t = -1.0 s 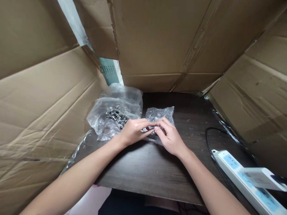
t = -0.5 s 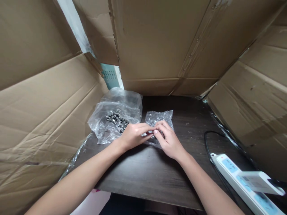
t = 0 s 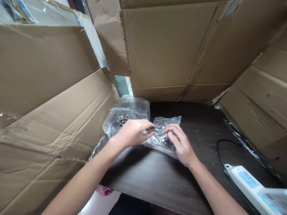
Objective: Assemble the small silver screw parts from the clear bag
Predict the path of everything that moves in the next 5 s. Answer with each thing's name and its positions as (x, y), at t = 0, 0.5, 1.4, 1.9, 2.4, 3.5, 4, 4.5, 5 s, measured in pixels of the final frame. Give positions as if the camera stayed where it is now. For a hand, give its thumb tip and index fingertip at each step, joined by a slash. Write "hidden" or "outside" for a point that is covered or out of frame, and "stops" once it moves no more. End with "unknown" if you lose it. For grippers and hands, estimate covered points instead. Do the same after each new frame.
small silver screw: hidden (127, 124) (157, 135) (159, 137) stops
small silver nut: hidden (167, 140) (163, 135) (163, 137) (163, 136) (163, 137) (164, 136) (162, 136) (165, 135)
left hand: (153, 131)/(154, 129) (125, 123)/(129, 122) (161, 135)/(156, 137) (159, 139)/(158, 138) (161, 139)/(159, 137) (162, 137)/(158, 136) (163, 138)/(159, 136) (162, 138)/(156, 137) (162, 137)/(160, 135)
right hand: (168, 132)/(164, 135) (169, 141)/(165, 142) (164, 136)/(161, 136) (164, 138)/(162, 134) (164, 138)/(162, 134) (163, 137)/(162, 136) (165, 137)/(161, 134) (162, 137)/(159, 134) (164, 136)/(163, 133)

